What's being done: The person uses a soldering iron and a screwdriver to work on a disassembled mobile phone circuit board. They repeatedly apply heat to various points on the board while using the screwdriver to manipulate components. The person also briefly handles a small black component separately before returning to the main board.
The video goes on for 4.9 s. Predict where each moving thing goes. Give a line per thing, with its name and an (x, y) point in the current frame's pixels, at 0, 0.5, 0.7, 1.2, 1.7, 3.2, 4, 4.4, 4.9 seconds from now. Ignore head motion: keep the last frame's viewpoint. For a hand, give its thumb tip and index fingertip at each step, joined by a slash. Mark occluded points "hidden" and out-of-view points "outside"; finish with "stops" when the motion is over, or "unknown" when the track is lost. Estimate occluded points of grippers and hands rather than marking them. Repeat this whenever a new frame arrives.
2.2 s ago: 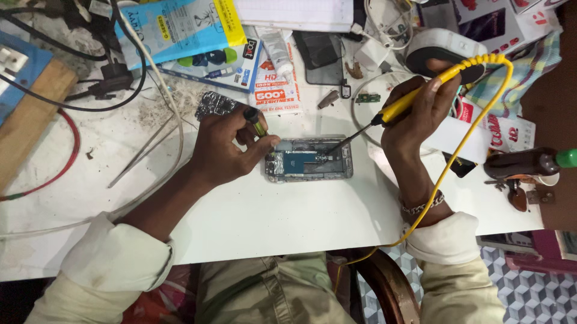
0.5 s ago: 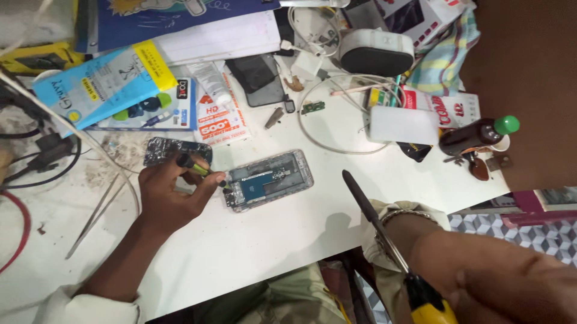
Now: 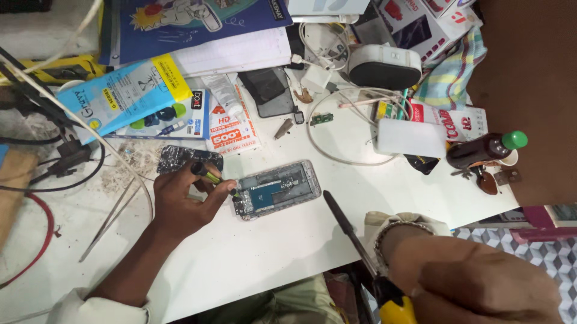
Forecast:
yellow soldering iron: (389, 299) (344, 270) (321, 250) (306, 253) (274, 258) (349, 125) (344, 127) (344, 131) (344, 136)
left hand: (233, 183)/(215, 176) (231, 188)/(214, 180) (229, 190)/(214, 182) (229, 190)/(211, 180) (225, 187)/(208, 178) (222, 176)/(210, 173) (229, 183)/(215, 177) stops
right hand: (449, 308)/(436, 291) (452, 317)/(436, 294) (457, 321)/(442, 296) outside/(454, 311) outside/(463, 321) (377, 92)/(363, 97) (377, 94)/(362, 96) (380, 97)/(368, 99) (379, 105)/(369, 105)

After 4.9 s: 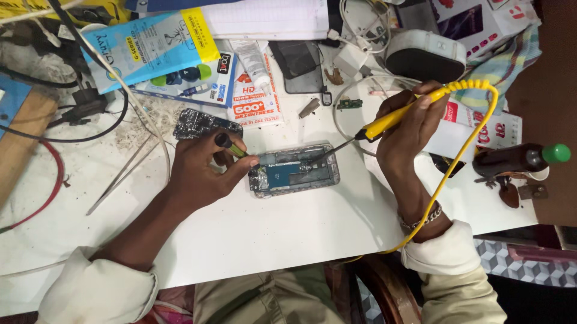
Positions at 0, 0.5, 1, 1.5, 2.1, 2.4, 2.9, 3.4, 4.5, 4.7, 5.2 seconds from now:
yellow soldering iron: (380, 125) (381, 128) (380, 130) (373, 131) (373, 131) (374, 131) (381, 130) (385, 133) (384, 138) (388, 139) (366, 154)
black and green screwdriver: (238, 151) (237, 150) (237, 150) (239, 149) (239, 150) (239, 151) (231, 150) (226, 150) (230, 151) (231, 152) (238, 154)
left hand: (256, 163)/(240, 151) (256, 162)/(239, 152) (255, 163)/(240, 151) (256, 162)/(240, 152) (257, 161)/(242, 153) (257, 162)/(242, 153) (242, 151)/(233, 146) (239, 152)/(230, 147) (244, 156)/(235, 153) (245, 156)/(234, 153) (251, 158)/(247, 159)
right hand: (428, 95)/(415, 93) (437, 96)/(423, 94) (436, 100)/(423, 94) (403, 108)/(419, 93) (407, 111)/(422, 93) (410, 111)/(423, 92) (422, 107)/(432, 91) (427, 105)/(435, 92) (427, 109)/(429, 94) (434, 111)/(437, 95) (405, 146)/(412, 125)

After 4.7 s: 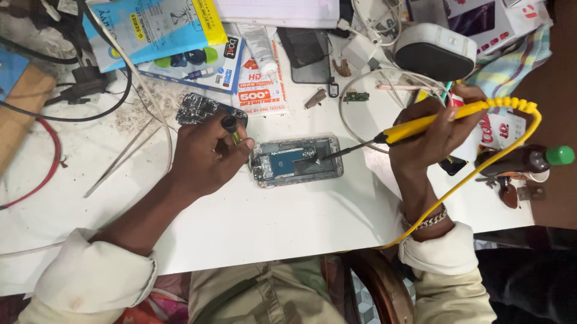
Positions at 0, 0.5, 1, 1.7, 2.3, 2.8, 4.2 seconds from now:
yellow soldering iron: (398, 132) (375, 147) (368, 159) (370, 162) (375, 169) (400, 130) (415, 111)
black and green screwdriver: (236, 139) (243, 141) (265, 161) (278, 173) (276, 178) (279, 177) (215, 138)
blue phone circuit board: (284, 163) (284, 163) (285, 161) (291, 160) (294, 165) (297, 165) (292, 169)
black circuit board: (209, 110) (209, 110) (212, 116) (213, 120) (223, 117) stops
left hand: (250, 143)/(239, 140) (256, 146)/(252, 147) (271, 171)/(268, 165) (274, 181)/(276, 169) (270, 176)/(277, 171) (275, 176)/(280, 167) (228, 138)/(234, 124)
right hand: (448, 105)/(450, 88) (416, 139)/(423, 118) (390, 162)/(415, 152) (396, 171)/(424, 155) (405, 178)/(432, 165) (458, 118)/(458, 111) (477, 86)/(462, 79)

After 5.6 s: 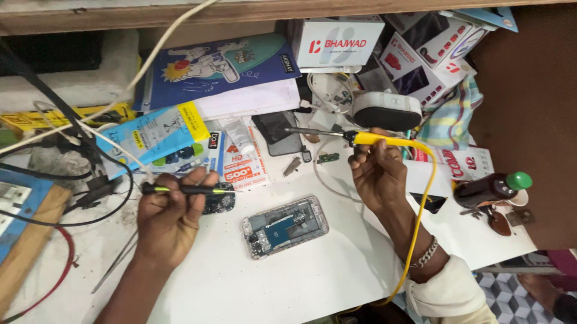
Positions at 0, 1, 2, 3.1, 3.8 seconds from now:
yellow soldering iron: (363, 138) (371, 142) (362, 162) (344, 173) (343, 174)
black and green screwdriver: (188, 189) (185, 193) (210, 208) (226, 216) (231, 220)
left hand: (180, 191)/(179, 183) (177, 191)/(178, 187) (209, 206)/(209, 199) (235, 220)/(233, 210) (242, 224)/(240, 218)
right hand: (386, 140)/(375, 132) (401, 138)/(371, 137) (392, 136)/(368, 150) (374, 149)/(352, 160) (373, 149)/(352, 163)

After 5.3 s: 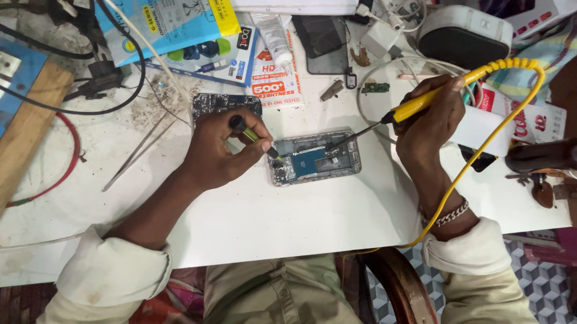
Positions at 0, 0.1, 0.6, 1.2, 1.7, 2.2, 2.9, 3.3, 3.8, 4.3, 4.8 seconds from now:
yellow soldering iron: (406, 110) (406, 110) (406, 110) (407, 111) (408, 114) (398, 120) (401, 122) (400, 125) (416, 113) (436, 111) (439, 104)
black and green screwdriver: (255, 138) (255, 138) (253, 136) (255, 137) (256, 135) (256, 134) (257, 138) (256, 140) (257, 139) (228, 110) (214, 95)
left hand: (267, 144)/(263, 138) (267, 144)/(262, 138) (266, 142)/(261, 137) (269, 142)/(261, 136) (269, 143)/(263, 136) (267, 142)/(262, 135) (268, 145)/(263, 138) (267, 146)/(263, 139) (268, 146)/(263, 137) (213, 99)/(225, 101) (208, 90)/(200, 65)
right hand: (465, 81)/(426, 92) (464, 81)/(426, 93) (465, 82)/(422, 96) (463, 83)/(422, 97) (464, 86)/(426, 96) (447, 92)/(411, 104) (445, 90)/(408, 104) (446, 92)/(407, 108) (469, 78)/(425, 98) (495, 75)/(446, 99) (494, 79)/(447, 93)

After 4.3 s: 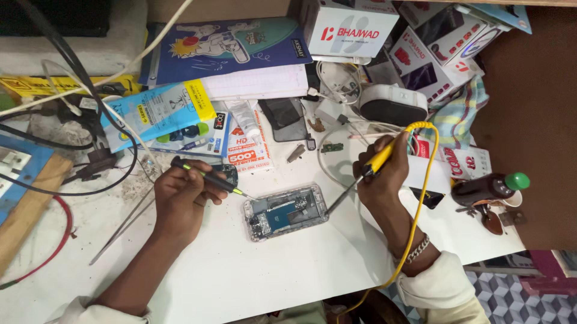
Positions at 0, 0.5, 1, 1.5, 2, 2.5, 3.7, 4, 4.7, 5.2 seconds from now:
yellow soldering iron: (376, 161) (378, 155) (365, 161) (359, 163) (359, 165) (359, 166) (370, 162) (370, 161) (368, 149) (371, 150)
black and green screwdriver: (209, 177) (197, 167) (214, 188) (229, 192) (231, 193) (232, 194) (237, 193) (234, 194) (223, 195) (216, 192)
left hand: (196, 170)/(206, 170) (192, 163)/(185, 144) (198, 168)/(201, 159) (222, 182)/(212, 169) (226, 186)/(216, 170) (232, 189)/(217, 166) (228, 185)/(222, 157) (224, 189)/(225, 159) (207, 176)/(221, 163) (206, 178)/(210, 150)
right hand: (409, 131)/(381, 151) (410, 134)/(381, 147) (406, 137)/(381, 143) (401, 144)/(373, 147) (403, 147)/(375, 150) (403, 150)/(375, 150) (416, 144)/(385, 146) (415, 140)/(385, 146) (407, 131)/(375, 140) (406, 130)/(373, 139)

